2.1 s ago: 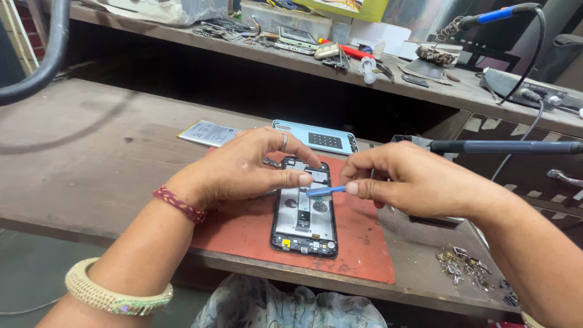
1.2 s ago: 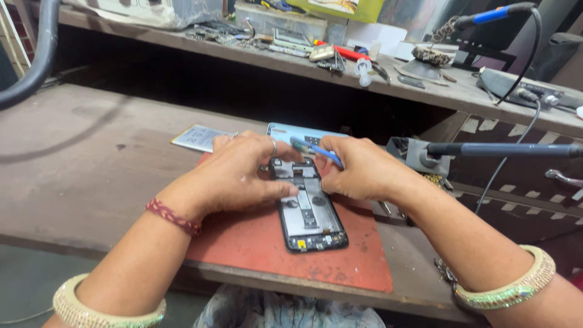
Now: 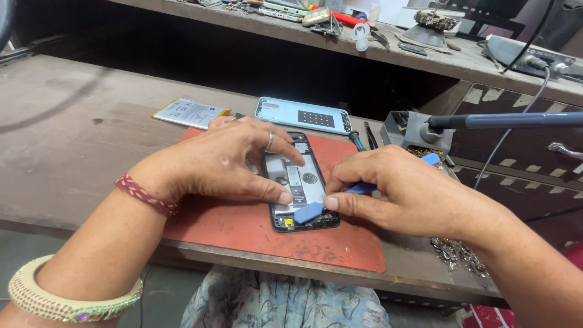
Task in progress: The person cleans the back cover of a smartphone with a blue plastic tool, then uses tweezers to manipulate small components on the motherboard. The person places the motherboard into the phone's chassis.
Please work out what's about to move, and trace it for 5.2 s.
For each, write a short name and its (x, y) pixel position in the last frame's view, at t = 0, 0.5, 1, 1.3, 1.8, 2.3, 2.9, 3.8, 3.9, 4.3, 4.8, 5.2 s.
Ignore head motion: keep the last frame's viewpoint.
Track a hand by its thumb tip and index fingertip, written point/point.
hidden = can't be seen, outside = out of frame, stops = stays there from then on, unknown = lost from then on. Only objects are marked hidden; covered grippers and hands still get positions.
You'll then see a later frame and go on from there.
blue plastic cleaning brush: (363, 189) (356, 180) (351, 173) (351, 169) (356, 168) (365, 168) (367, 175) (383, 170) (388, 168) (353, 124) (368, 143) (348, 150)
black open phone chassis: (298, 182) (297, 178) (297, 173) (295, 168) (296, 167) (296, 167) (296, 168) (297, 169) (297, 169) (298, 173) (302, 170) (302, 170)
left hand: (284, 207)/(300, 163) (272, 229)/(304, 173) (276, 219)/(295, 169) (278, 216)/(297, 166) (278, 216)/(297, 165) (280, 214)/(297, 164) (284, 208)/(298, 165) (285, 210)/(297, 166) (285, 210)/(297, 167) (289, 153)/(292, 133) (273, 108)/(270, 104) (274, 110)/(267, 108)
right hand: (330, 208)/(330, 203) (322, 202)/(322, 195) (318, 192)/(317, 184) (318, 190)/(317, 182) (321, 188)/(324, 184) (331, 186)/(336, 187) (328, 188)/(343, 191) (348, 185)/(361, 197) (351, 185)/(358, 191) (357, 128)/(352, 118) (338, 119)/(335, 112) (331, 125)/(334, 114)

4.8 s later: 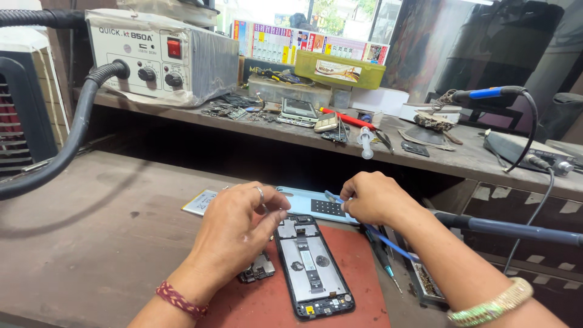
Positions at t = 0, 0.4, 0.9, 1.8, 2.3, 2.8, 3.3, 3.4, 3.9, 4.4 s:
blue plastic cleaning brush: (375, 232) (358, 237) (359, 239) (353, 237) (363, 236) (332, 182) (336, 186) (340, 188) (340, 188) (334, 190)
light blue phone back cover: (315, 205) (315, 205) (315, 205) (310, 203) (302, 195) (316, 216) (313, 224) (311, 219) (315, 230) (320, 224)
left hand: (286, 212)/(284, 207) (287, 212)/(281, 209) (276, 206)/(281, 197) (278, 188)/(290, 179) (279, 173)/(280, 164) (288, 166)/(298, 176) (285, 169)/(300, 175) (284, 166)/(297, 170) (290, 175)/(305, 178) (291, 171)/(308, 174)
right hand: (345, 209)/(343, 201) (340, 213)/(343, 201) (347, 218)/(339, 202) (334, 205)/(319, 195) (327, 197)/(314, 180) (317, 185)/(311, 174) (320, 188)/(313, 178) (322, 191)/(314, 180) (323, 192)/(316, 180) (313, 194)/(307, 182)

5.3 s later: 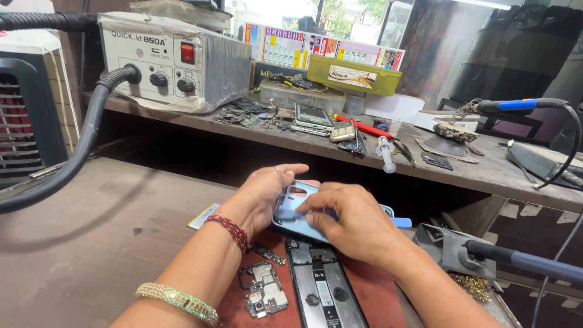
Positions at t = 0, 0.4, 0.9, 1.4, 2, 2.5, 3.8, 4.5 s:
blue plastic cleaning brush: (333, 215) (333, 216) (336, 225) (339, 215) (347, 206) (359, 192) (363, 195) (346, 196)
light blue phone back cover: (319, 217) (318, 218) (319, 221) (320, 229) (324, 213) (332, 206) (315, 203) (308, 201)
left hand: (289, 171)/(308, 167) (291, 172)/(309, 168) (293, 176)/(307, 171) (300, 172)/(311, 178) (294, 167)/(309, 171) (292, 167)/(307, 174) (272, 161)/(283, 170) (270, 154)/(281, 166)
right hand: (310, 221)/(302, 212) (313, 223)/(305, 213) (313, 230)/(304, 221) (319, 222)/(308, 213) (333, 213)/(322, 202) (342, 192)/(337, 186) (349, 196)/(344, 187) (350, 201)/(348, 201)

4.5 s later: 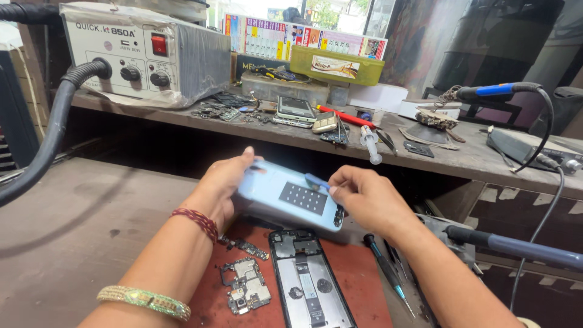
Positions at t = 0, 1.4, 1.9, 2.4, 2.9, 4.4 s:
blue plastic cleaning brush: (329, 187) (317, 208) (297, 223) (314, 224) (312, 225) (331, 210)
light blue phone back cover: (292, 194) (277, 191) (280, 193) (282, 193) (282, 193) (301, 212)
left hand: (251, 148)/(263, 160) (271, 182)/(275, 181) (277, 182)/(281, 180) (278, 184)/(280, 182) (278, 182)/(280, 181) (289, 193)/(294, 191)
right hand: (334, 192)/(332, 192) (323, 213)/(322, 216) (303, 229)/(301, 228) (324, 227)/(320, 229) (317, 229)/(314, 226) (309, 220)/(307, 211)

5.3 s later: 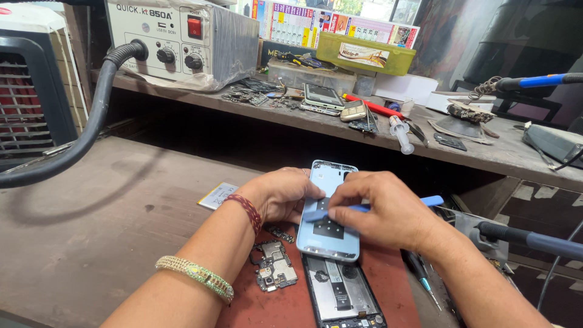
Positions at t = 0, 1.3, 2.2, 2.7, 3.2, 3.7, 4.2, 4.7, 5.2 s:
blue plastic cleaning brush: (361, 208) (363, 207) (374, 202) (375, 202) (379, 200) (379, 195) (368, 205) (353, 204) (347, 207)
light blue phone back cover: (329, 210) (327, 213) (324, 208) (322, 206) (317, 202) (319, 205) (307, 227) stops
left hand: (324, 192)/(332, 186) (323, 193)/(331, 187) (319, 191)/(325, 186) (318, 189)/(327, 182) (315, 188)/(325, 181) (316, 189)/(327, 179) (314, 187)/(327, 177) (318, 183)/(328, 181) (317, 181)/(330, 179)
right hand: (333, 216)/(331, 209) (337, 213)/(332, 205) (348, 209)/(344, 200) (350, 208)/(347, 203) (351, 206)/(348, 200) (353, 201)/(350, 192) (342, 213)/(338, 205) (331, 212)/(325, 204) (325, 218)/(320, 208)

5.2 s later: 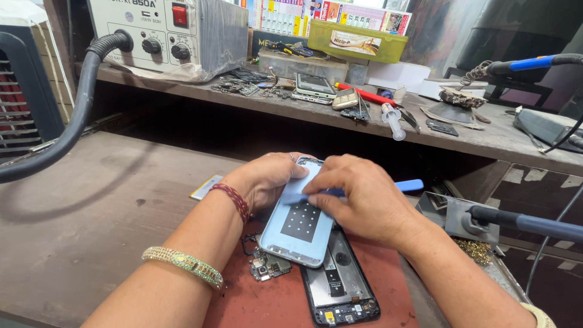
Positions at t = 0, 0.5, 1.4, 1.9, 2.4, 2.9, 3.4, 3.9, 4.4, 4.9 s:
blue plastic cleaning brush: (337, 192) (332, 199) (348, 181) (349, 182) (339, 191) (342, 188) (343, 184) (348, 184) (349, 185) (343, 183)
light blue phone back cover: (302, 214) (298, 219) (303, 220) (300, 222) (297, 224) (296, 224) (297, 223) (299, 223) (300, 211) (316, 194)
left hand: (307, 169)/(321, 166) (310, 164)/(321, 170) (309, 160)/(321, 172) (311, 162)/(329, 174) (313, 164)/(324, 180) (311, 165)/(324, 179) (309, 166)/(322, 178) (314, 166)/(329, 176) (305, 174)/(314, 170) (296, 163)/(306, 163)
right hand: (315, 204)/(309, 195) (312, 211)/(303, 203) (331, 187)/(323, 175) (331, 188)/(323, 178) (321, 201)/(316, 193) (319, 194)/(318, 190) (325, 191)/(326, 181) (330, 188)/(329, 181) (326, 189)/(328, 181) (322, 186)/(323, 183)

